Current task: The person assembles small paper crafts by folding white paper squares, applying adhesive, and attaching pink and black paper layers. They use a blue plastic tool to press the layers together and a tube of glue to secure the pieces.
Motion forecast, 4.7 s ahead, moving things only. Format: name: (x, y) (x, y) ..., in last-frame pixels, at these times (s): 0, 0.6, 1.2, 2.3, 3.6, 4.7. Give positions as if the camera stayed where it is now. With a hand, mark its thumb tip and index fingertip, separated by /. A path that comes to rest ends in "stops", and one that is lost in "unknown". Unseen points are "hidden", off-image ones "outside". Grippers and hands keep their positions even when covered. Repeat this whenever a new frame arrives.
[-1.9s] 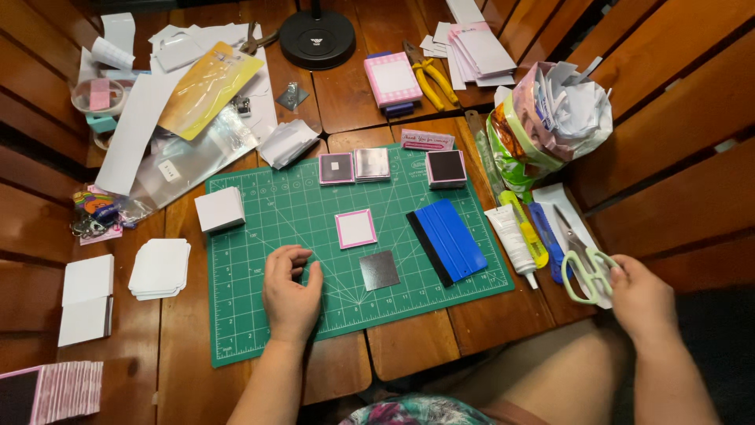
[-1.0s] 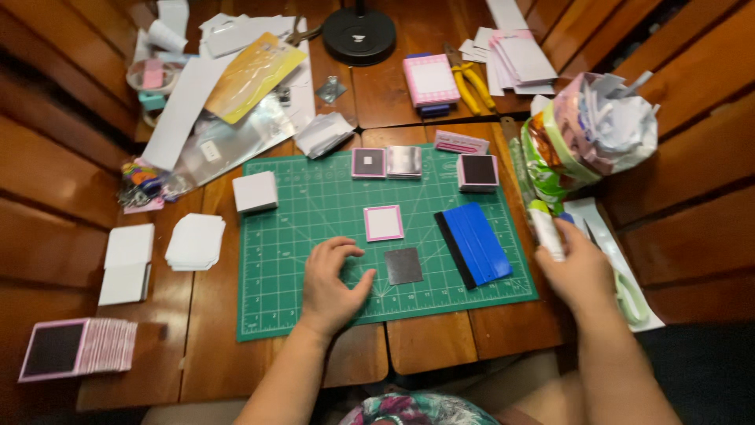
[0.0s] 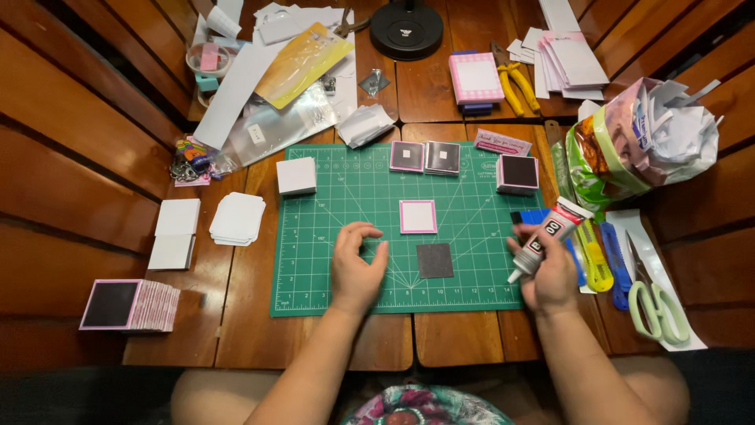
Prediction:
glue tube: (546, 237) (492, 247) (495, 245) (493, 229) (465, 226) (465, 227)
small white glue cap: (514, 276) (450, 256) (448, 250) (385, 233) (408, 241) (407, 242)
left hand: (387, 246)/(384, 238) (455, 257)/(451, 254) (453, 261)/(452, 246) (382, 239)/(388, 248) (422, 278)/(408, 248) (423, 278)/(405, 255)
right hand: (539, 232)/(525, 231) (477, 220)/(474, 241) (475, 224)/(477, 241) (468, 216)/(474, 224) (431, 221)/(442, 223) (433, 220)/(440, 226)

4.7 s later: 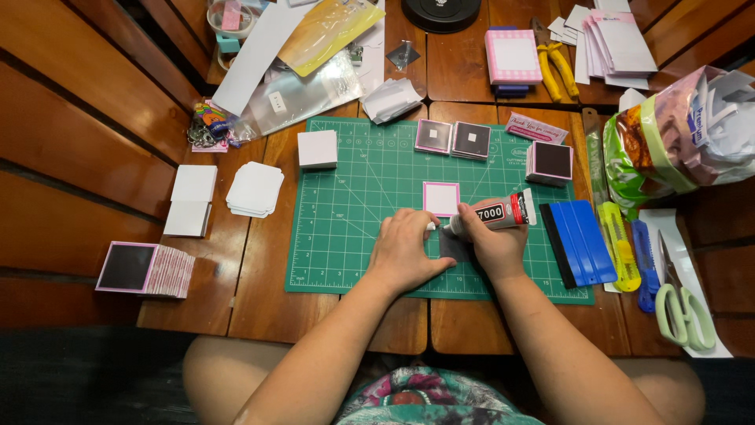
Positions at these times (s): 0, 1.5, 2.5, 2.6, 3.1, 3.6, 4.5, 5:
glue tube: (494, 214) (510, 216) (523, 217) (523, 217) (527, 217) (526, 222) (529, 236) (530, 242)
right hand: (462, 204)/(468, 211) (473, 204)/(484, 213) (487, 205)/(498, 214) (486, 205)/(498, 214) (492, 204)/(503, 217) (492, 208)/(503, 220) (493, 222)/(504, 232) (495, 229)/(505, 238)

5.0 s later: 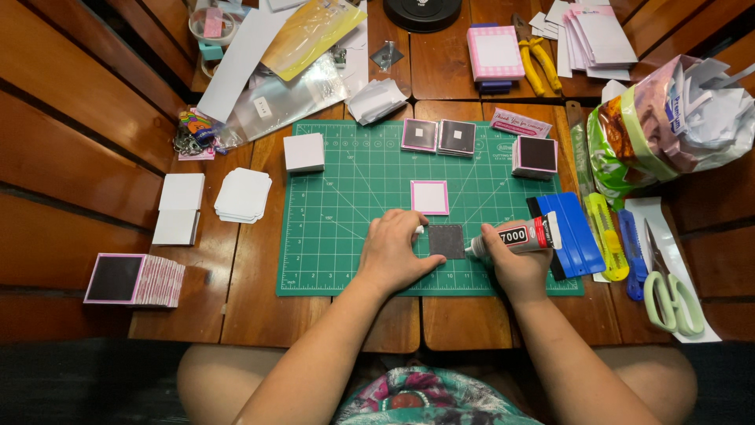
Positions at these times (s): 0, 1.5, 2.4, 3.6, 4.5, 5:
glue tube: (517, 236) (479, 219) (478, 225) (481, 238) (495, 241) (506, 241)
right hand: (482, 225)/(492, 233) (445, 209)/(457, 212) (445, 216)/(457, 222) (448, 231)/(460, 237) (462, 231)/(474, 242) (471, 232)/(483, 243)

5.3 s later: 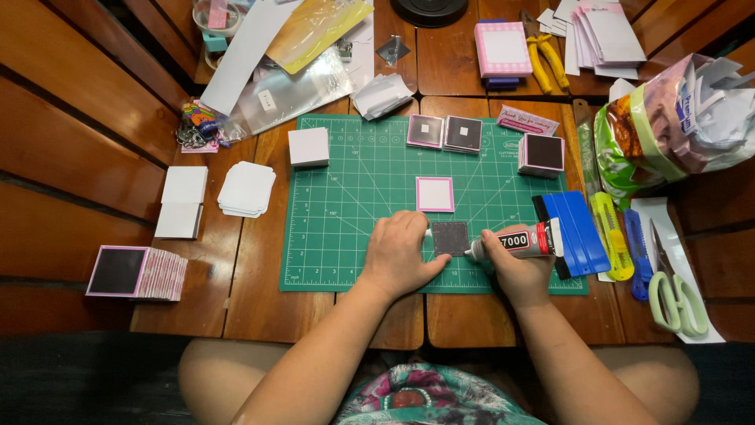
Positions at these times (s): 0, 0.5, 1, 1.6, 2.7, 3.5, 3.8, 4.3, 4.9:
glue tube: (517, 241) (525, 243) (524, 245) (557, 232) (524, 166) (523, 168) (527, 167) (513, 176) (516, 182)
small white glue cap: (428, 233) (428, 233) (427, 232) (414, 224) hidden hidden hidden (459, 184) (467, 188)
left hand: (444, 258)/(423, 245) (443, 258)/(422, 243) (445, 258)/(423, 246) (443, 241)/(417, 236) (455, 177)/(457, 203) (457, 179)/(467, 196) (455, 179)/(462, 197) (473, 194)/(452, 179) (473, 188)/(463, 192)
right hand: (483, 230)/(494, 240) (490, 230)/(502, 238) (490, 231)/(501, 237) (549, 215)/(537, 219) (514, 157)/(487, 161) (512, 157)/(486, 164) (510, 159)/(490, 165) (493, 168)/(479, 173) (502, 174)/(483, 175)

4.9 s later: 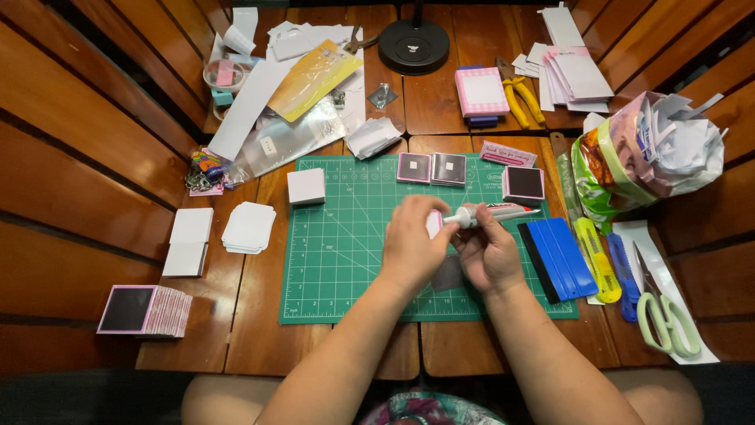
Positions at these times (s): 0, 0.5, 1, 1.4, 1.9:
glue tube: (497, 213) (500, 217) (545, 230) (630, 259) (615, 254)
small white glue cap: (451, 220) (456, 223) (500, 249) (607, 299) (603, 290)
left hand: (454, 220)/(445, 223) (453, 217)/(449, 239) (474, 259)/(455, 235) (452, 295)/(435, 262) (450, 287)/(433, 265)
right hand: (483, 206)/(466, 207) (485, 209)/(471, 209) (534, 224)/(516, 227) (610, 269)/(618, 261) (607, 258)/(634, 255)

